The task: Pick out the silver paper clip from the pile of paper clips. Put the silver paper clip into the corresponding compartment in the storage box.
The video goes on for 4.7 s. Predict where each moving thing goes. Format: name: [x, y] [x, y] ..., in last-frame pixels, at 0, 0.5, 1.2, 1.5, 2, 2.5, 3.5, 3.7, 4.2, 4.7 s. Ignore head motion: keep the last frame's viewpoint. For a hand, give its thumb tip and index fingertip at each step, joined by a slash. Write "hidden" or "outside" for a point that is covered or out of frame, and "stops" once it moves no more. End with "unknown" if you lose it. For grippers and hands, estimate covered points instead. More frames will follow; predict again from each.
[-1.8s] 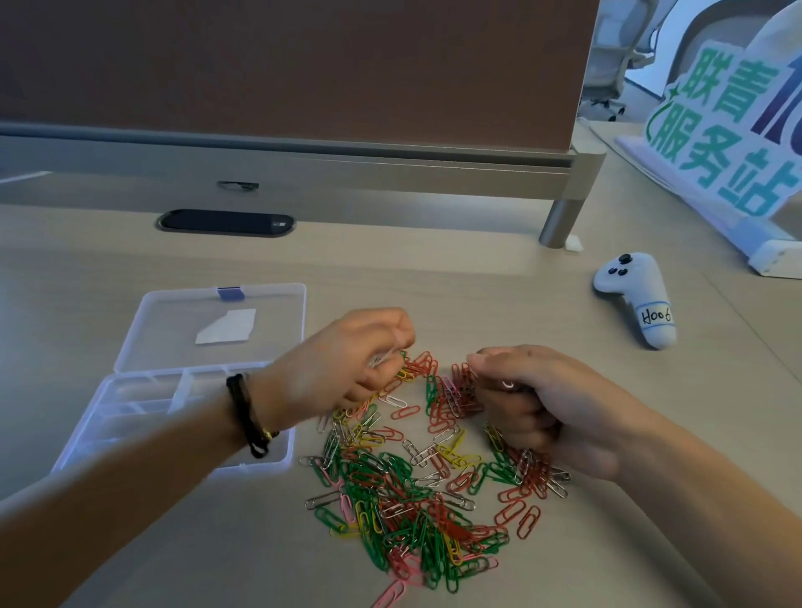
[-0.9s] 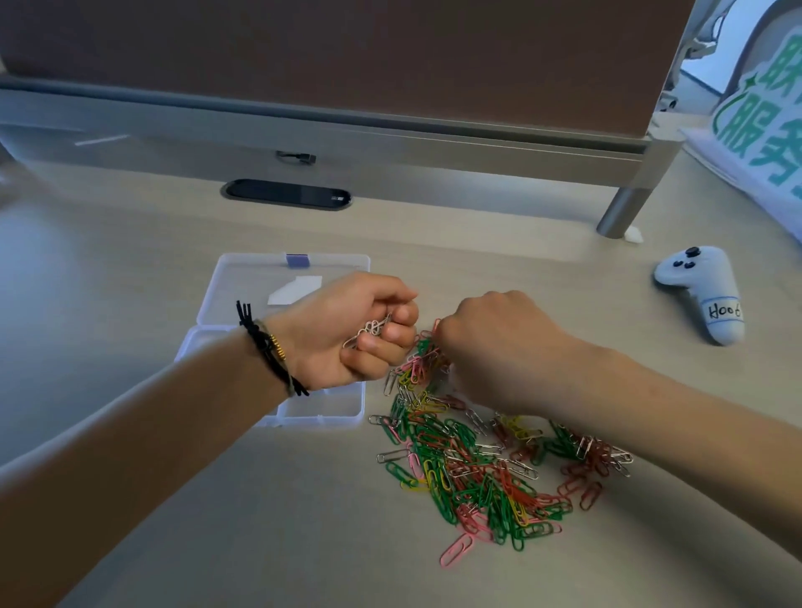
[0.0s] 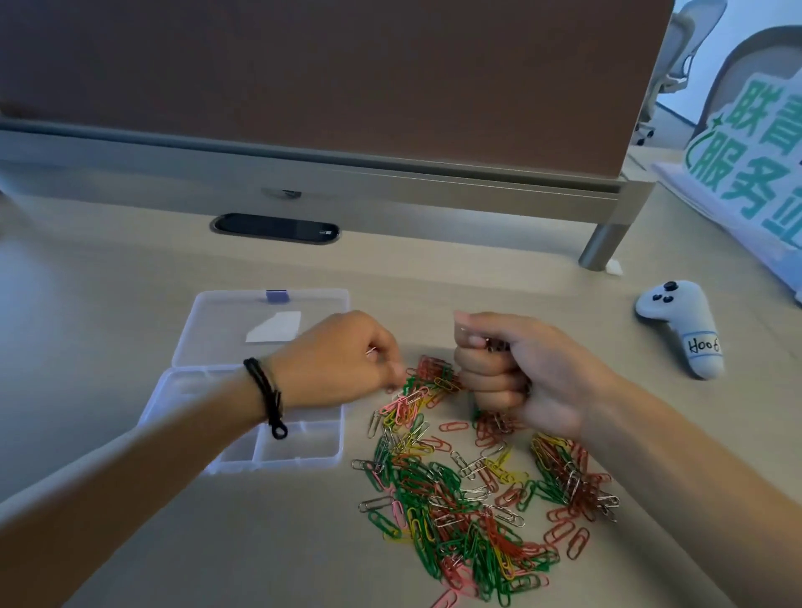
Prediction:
bunch of silver paper clips: [372, 352] [376, 349] [382, 345] [384, 343] [287, 325] [260, 318] hidden hidden [191, 386] [190, 357]
bunch of silver paper clips: [494, 343] [493, 350] [499, 343] [476, 315] [291, 243] [236, 296] hidden hidden hidden hidden
left hand: [406, 371]/[402, 384] [428, 396]/[433, 362] [408, 383]/[423, 386] [395, 334]/[399, 335] [277, 292]/[288, 262] [245, 284]/[211, 271] [171, 273]/[154, 327] [168, 276]/[162, 334] [168, 276]/[174, 333] [180, 278]/[207, 334]
right hand: [453, 324]/[487, 344] [458, 331]/[488, 350] [466, 323]/[486, 340] [447, 287]/[462, 300] [269, 212]/[274, 244] [213, 212]/[218, 276] [197, 470]/[207, 355] [192, 468]/[202, 353] [194, 467]/[196, 350] [195, 466]/[191, 362]

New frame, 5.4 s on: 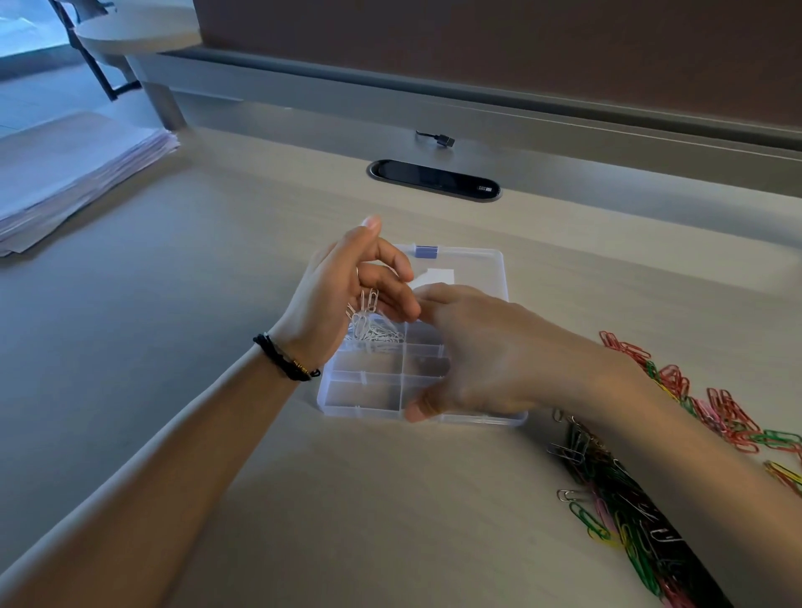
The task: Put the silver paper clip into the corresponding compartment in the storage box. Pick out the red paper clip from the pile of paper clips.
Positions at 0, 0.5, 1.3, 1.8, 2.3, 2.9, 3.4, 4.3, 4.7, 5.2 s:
left hand: [373, 220]/[406, 280] [356, 216]/[408, 271] [566, 335]/[595, 333] [638, 363]/[649, 319] [611, 345]/[594, 335] [595, 290]/[617, 297] [604, 346]/[604, 343] [650, 310]/[593, 341] [623, 285]/[624, 314] [723, 363]/[697, 367]
right hand: [396, 417]/[387, 312] [399, 419]/[388, 298] [612, 356]/[580, 340] [661, 347]/[640, 331] [637, 350]/[634, 343] [651, 332]/[632, 326] [674, 321]/[684, 359] [639, 351]/[631, 346] [637, 346]/[673, 347] [777, 306]/outside

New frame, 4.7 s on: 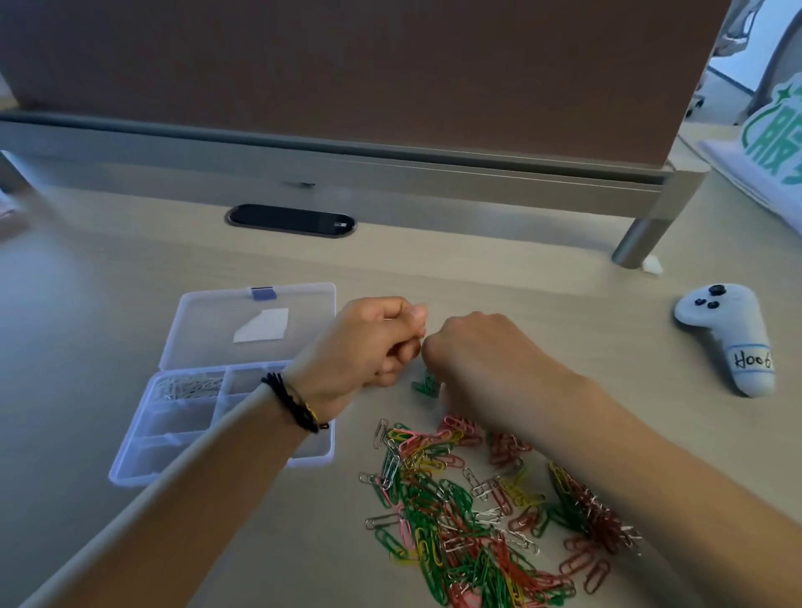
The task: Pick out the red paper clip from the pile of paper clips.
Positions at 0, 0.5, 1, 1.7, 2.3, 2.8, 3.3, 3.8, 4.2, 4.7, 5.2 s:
bunch of red paper clips: hidden hidden hidden [443, 305] hidden hidden hidden hidden hidden [450, 417] [474, 428]
bunch of red paper clips: hidden hidden hidden hidden [592, 357] hidden hidden hidden hidden hidden [580, 413]
left hand: [420, 311]/[418, 339] [501, 372]/[483, 379] [509, 367]/[490, 367] [454, 298]/[458, 308] [483, 368]/[477, 361] [468, 315]/[465, 322] [476, 325]/[479, 366] [523, 454]/[494, 432] [516, 437]/[503, 433] [491, 396]/[485, 413] [515, 405]/[515, 433]
right hand: [445, 364]/[455, 365] [531, 316]/[554, 346] [532, 348]/[559, 388] [523, 393]/[547, 387] [573, 353]/[585, 363] [498, 327]/[495, 354] [501, 357]/[505, 360] [595, 382]/[592, 390] [545, 438]/[534, 427] [550, 448]/[576, 456] [573, 403]/[571, 418]

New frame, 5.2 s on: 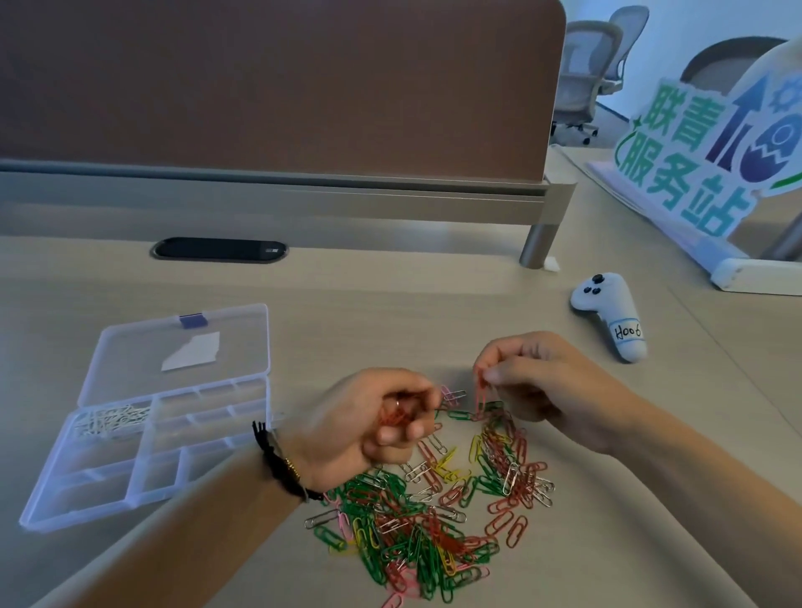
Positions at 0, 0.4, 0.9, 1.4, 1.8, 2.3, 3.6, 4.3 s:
bunch of red paper clips: [396, 412] hidden hidden hidden hidden hidden hidden [460, 430]
left hand: [431, 388]/[431, 410] [468, 388]/[453, 411] [495, 413]/[498, 436] [549, 422]/[542, 404] [530, 421]/[538, 419] [527, 401]/[523, 414] [506, 500]/[508, 485] [475, 416]/[465, 436]
right hand: [479, 379]/[479, 392] [477, 383]/[504, 401] [537, 436]/[527, 418] [548, 441]/[540, 438] [558, 434]/[549, 417] [563, 415]/[563, 416] [573, 474]/[555, 500] [507, 474]/[532, 461]

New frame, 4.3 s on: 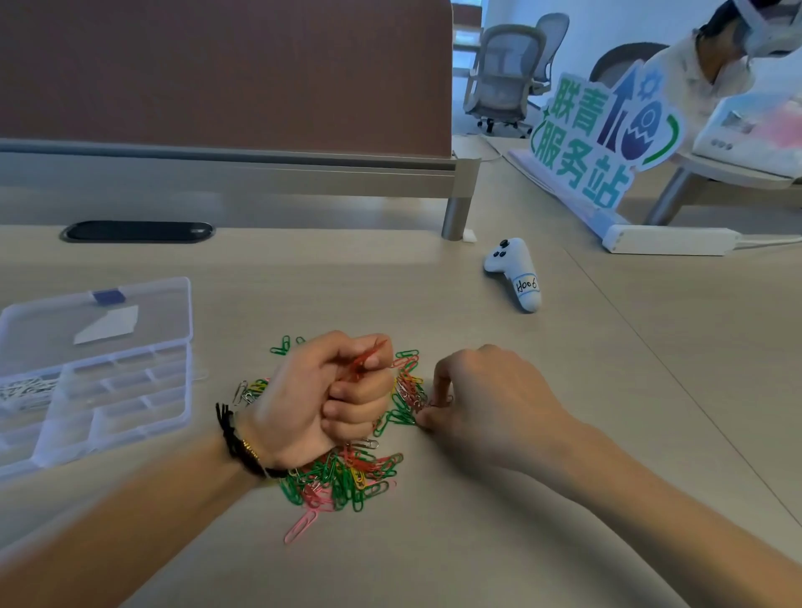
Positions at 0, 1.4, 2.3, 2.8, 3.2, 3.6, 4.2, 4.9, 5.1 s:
bunch of red paper clips: [363, 360] hidden [370, 362] [361, 352] [353, 344] [346, 335] hidden hidden hidden
left hand: [377, 348]/[367, 364] [460, 382]/[441, 387] [406, 338]/[404, 351] [412, 376]/[411, 368] [388, 324]/[376, 350] [377, 312]/[379, 330] [419, 377]/[420, 374] [396, 365]/[397, 367] [390, 366]/[391, 367]
right hand: [415, 403]/[438, 392] [472, 359]/[479, 361] [452, 388]/[465, 389] [459, 325]/[478, 348] [409, 349]/[433, 376] [420, 357]/[420, 359] [421, 370]/[422, 369] [413, 370]/[417, 361] [418, 372]/[437, 370]

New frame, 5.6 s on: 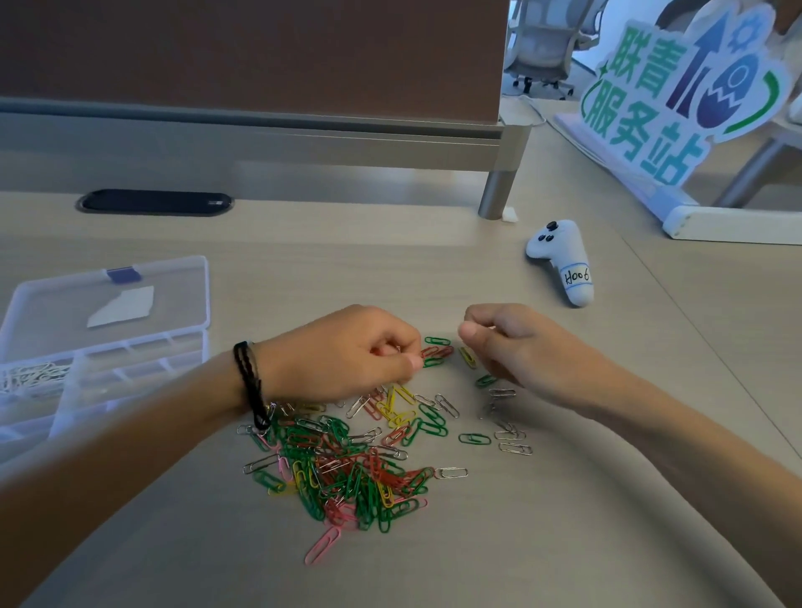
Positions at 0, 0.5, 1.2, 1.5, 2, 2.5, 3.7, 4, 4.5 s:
bunch of red paper clips: hidden [365, 305] hidden hidden hidden hidden hidden hidden [333, 353]
bunch of red paper clips: hidden hidden hidden [435, 322] [450, 326] hidden hidden [409, 301] hidden
left hand: [424, 357]/[397, 380] [387, 285]/[375, 304] [375, 396]/[377, 388] [373, 384]/[376, 375] [316, 422]/[328, 410] [347, 343]/[344, 357] [384, 359]/[389, 347] [385, 355]/[382, 356] [366, 323]/[371, 332]
right hand: [459, 324]/[485, 357] [443, 349]/[422, 340] [443, 327]/[455, 326] [429, 318]/[430, 328] [416, 310]/[435, 327] [395, 321]/[393, 359] [392, 314]/[395, 328] [410, 302]/[409, 316] [383, 299]/[376, 315]

